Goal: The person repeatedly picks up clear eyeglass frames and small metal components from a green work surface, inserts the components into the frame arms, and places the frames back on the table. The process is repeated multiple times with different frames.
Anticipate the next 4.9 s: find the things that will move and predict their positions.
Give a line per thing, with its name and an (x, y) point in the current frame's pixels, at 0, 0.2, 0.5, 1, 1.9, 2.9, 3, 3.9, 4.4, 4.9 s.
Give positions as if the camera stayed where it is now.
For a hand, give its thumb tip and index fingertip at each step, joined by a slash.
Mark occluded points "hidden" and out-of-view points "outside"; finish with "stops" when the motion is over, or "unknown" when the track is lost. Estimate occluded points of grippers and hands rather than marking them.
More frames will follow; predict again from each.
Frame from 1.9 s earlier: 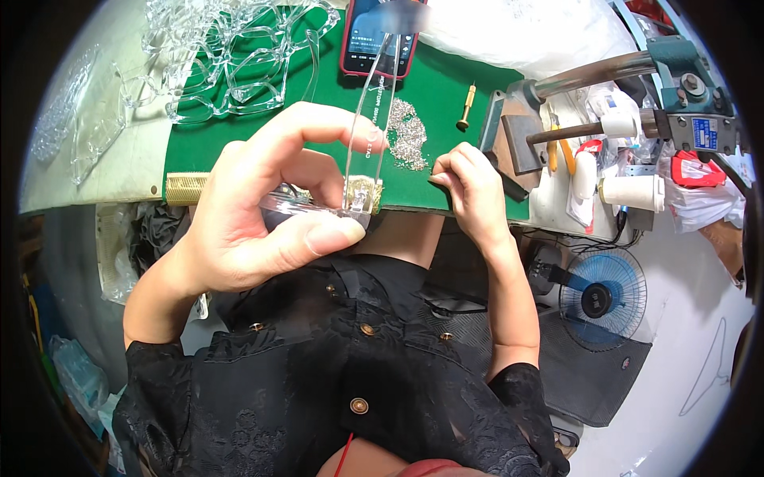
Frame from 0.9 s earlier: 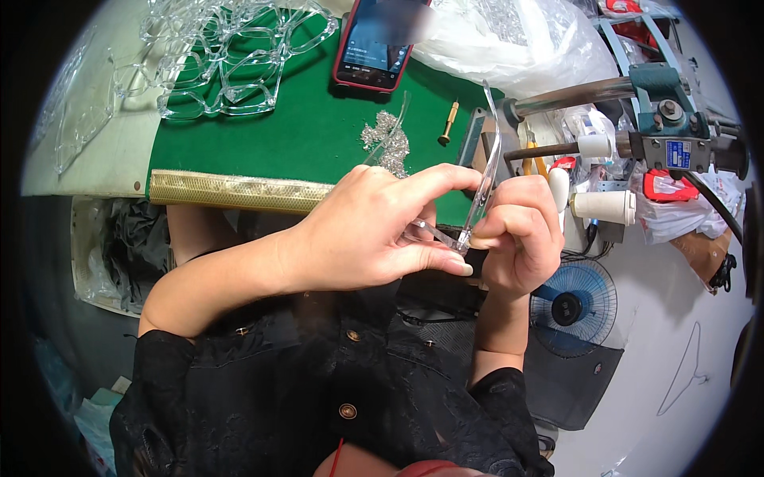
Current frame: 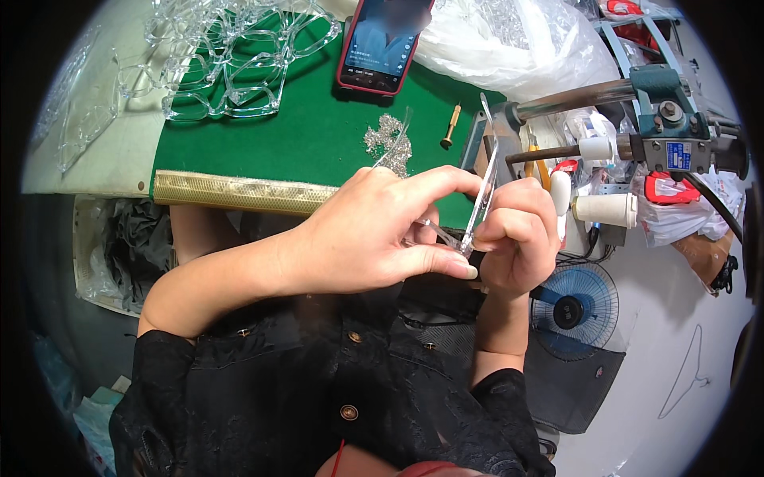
clear eyeglass frame: (448, 234) (450, 234) (450, 231) (455, 231) (455, 228) (552, 165) (563, 156) (576, 154) (404, 175) (212, 205)
press lever with red knob: (721, 209) (721, 209) (721, 209) (721, 209) (721, 209) (721, 209) (721, 209) (690, 262) (715, 199) (715, 199)
left hand: (455, 270)/(482, 188) (457, 269)/(481, 188) (456, 260)/(483, 179) (461, 263)/(485, 180) (454, 253)/(490, 167) (537, 182)/(542, 173) (546, 173)/(548, 169) (563, 162)/(564, 159) (319, 179)/(388, 150) (165, 132)/(220, 123)
right hand: (458, 233)/(481, 224) (464, 226)/(484, 221) (469, 222)/(487, 219) (482, 224)/(494, 218) (481, 225)/(495, 215) (575, 175)/(573, 158) (581, 170)/(577, 164) (695, 241)/(683, 249) (444, 199)/(440, 187) (420, 192)/(425, 185)

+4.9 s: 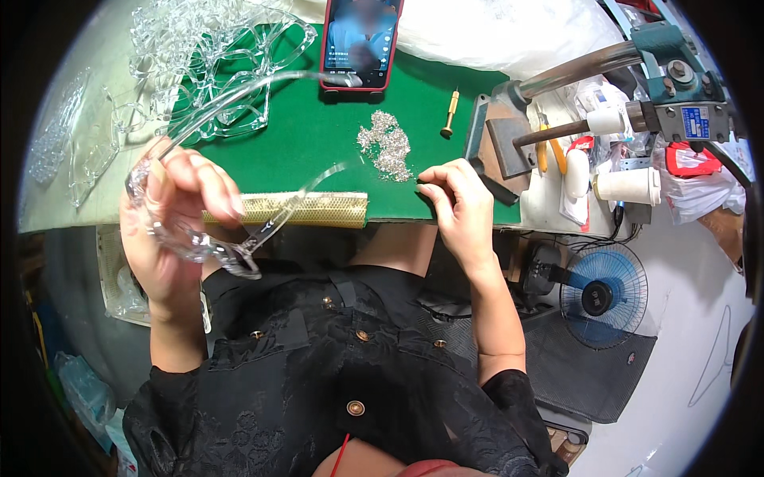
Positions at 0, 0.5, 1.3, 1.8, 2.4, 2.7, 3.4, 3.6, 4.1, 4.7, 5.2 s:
clear eyeglass frame: (197, 233) (236, 220) (428, 229) (445, 231) (447, 231) (447, 236) (388, 178) (401, 191) (430, 217) (443, 231) (462, 195)
left hand: (143, 175)/(195, 156) (231, 294)/(247, 117) (443, 264)/(448, 161) (460, 270)/(463, 165) (463, 271)/(468, 170) (463, 278)/(471, 172) (395, 213)/(409, 100) (411, 226)/(422, 113) (446, 258)/(451, 150) (457, 276)/(464, 167) (482, 238)/(478, 133)
right hand: (425, 187)/(429, 179) (417, 180)/(427, 180) (462, 210)/(476, 210) (445, 230)/(469, 211) (457, 228)/(474, 208) (453, 231)/(488, 207) (437, 197)/(442, 193) (432, 198)/(443, 199) (477, 177)/(481, 185) (449, 227)/(474, 215) (475, 224)/(469, 187)

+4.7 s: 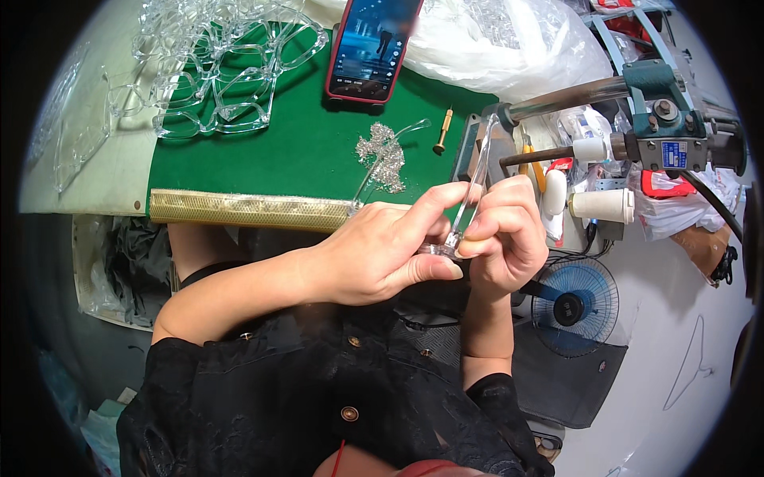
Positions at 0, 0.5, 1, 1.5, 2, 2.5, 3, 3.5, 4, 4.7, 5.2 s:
clear eyeglass frame: (439, 242) (458, 210) (542, 176) (563, 161) (570, 157) (570, 159) (219, 210) (84, 139) stops
clear eyeglass frame: hidden hidden hidden hidden hidden hidden hidden hidden (198, 39) (246, 262) (316, 260)
press lever with red knob: (719, 205) (719, 205) (719, 205) (719, 205) (719, 205) (693, 260) hidden hidden hidden (713, 200) (713, 200)
left hand: (457, 284)/(461, 184) (478, 250)/(476, 153) (519, 189)/(508, 179) (548, 178)/(536, 169) (555, 172)/(543, 165) (554, 177)/(540, 169) (189, 208)/(210, 197) (72, 173)/(91, 177) (165, 43)/(165, 35) (282, 327)/(264, 173) (347, 310)/(355, 198)
right hand: (449, 239)/(470, 229) (472, 237)/(466, 202) (571, 183)/(568, 173) (591, 168)/(588, 164) (625, 172)/(630, 167) (696, 275)/(686, 264) (519, 209)/(538, 197) (491, 198)/(497, 195) (438, 208)/(434, 194) (421, 210)/(419, 187) (426, 210)/(426, 199)

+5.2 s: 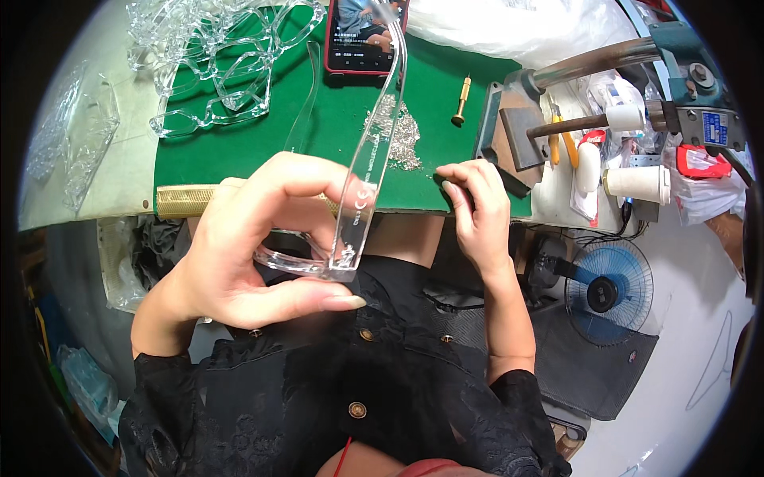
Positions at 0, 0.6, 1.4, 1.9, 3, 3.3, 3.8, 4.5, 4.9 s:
clear eyeglass frame: (313, 250) (331, 237) (453, 224) (456, 223) (455, 222) (461, 220) (474, 204) (593, 137) (603, 131)
left hand: (346, 306)/(348, 180) (357, 287)/(361, 161) (463, 262)/(489, 148) (464, 257)/(490, 149) (463, 257)/(486, 148) (468, 258)/(490, 150) (479, 233)/(506, 127) (581, 152)/(589, 143) (584, 143)/(590, 138)
right hand: (448, 188)/(446, 176) (432, 177)/(440, 176) (476, 227)/(496, 211) (472, 223)/(490, 209) (481, 211)/(493, 202) (488, 224)/(497, 209) (518, 211)/(509, 182) (628, 147)/(620, 137) (652, 150)/(646, 149)

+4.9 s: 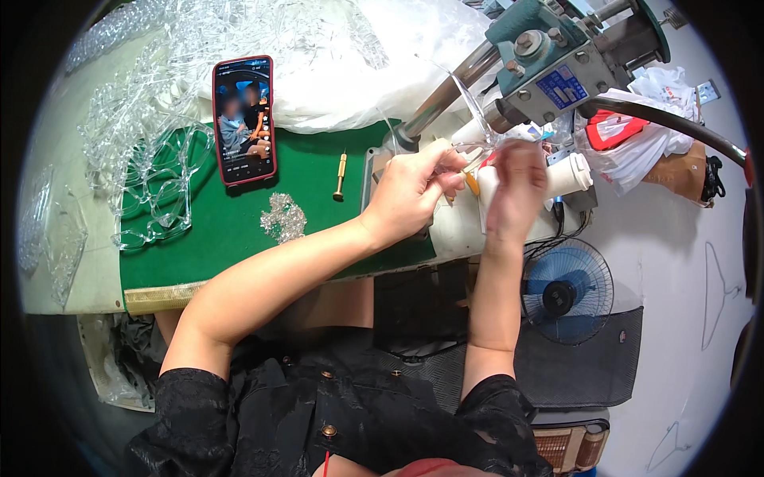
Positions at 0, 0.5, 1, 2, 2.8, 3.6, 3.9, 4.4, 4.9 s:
clear eyeglass frame: (475, 153) (477, 143) (265, 241) (172, 301) (180, 301) (298, 292) (318, 291) stops
press lever with red knob: (674, 124) (644, 189) (664, 112) stops
left hand: (450, 174)/(456, 167) (456, 171)/(459, 165) (225, 268)/(245, 198) (155, 319)/(157, 213) (170, 326)/(171, 214) (319, 323)/(304, 233) (340, 320)/(324, 232) (342, 319)/(323, 235) (334, 315)/(330, 236)
right hand: (523, 147)/(516, 150) (661, 214)/(648, 190) (342, 250)/(330, 234) (325, 251)/(327, 246) (323, 253)/(326, 247) (317, 275)/(328, 273) (318, 283)/(326, 274) (313, 287)/(330, 269) (315, 278)/(335, 267)

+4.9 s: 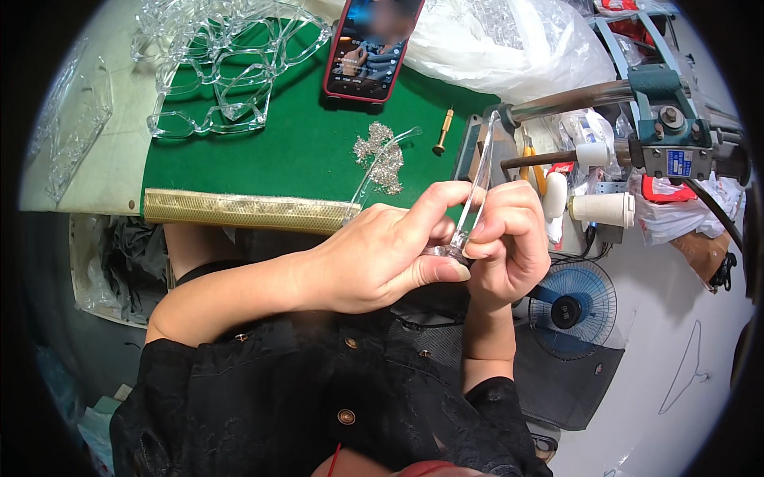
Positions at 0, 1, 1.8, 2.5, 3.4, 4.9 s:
clear eyeglass frame: (444, 243) (485, 209) (580, 173) (584, 172) (61, 188) (129, 113)
press lever with red knob: (721, 211) (721, 211) (721, 211) (684, 263) hidden (692, 211)
left hand: (465, 278)/(463, 192) (502, 242)/(495, 154) (552, 183)/(538, 174) (562, 177)/(549, 171) (44, 215)/(60, 207) (321, 241)/(323, 145)
right hand: (458, 234)/(476, 228) (494, 225)/(486, 201) (595, 172)/(587, 165) (682, 263)/(689, 260) (511, 197)/(521, 188) (425, 201)/(426, 195)

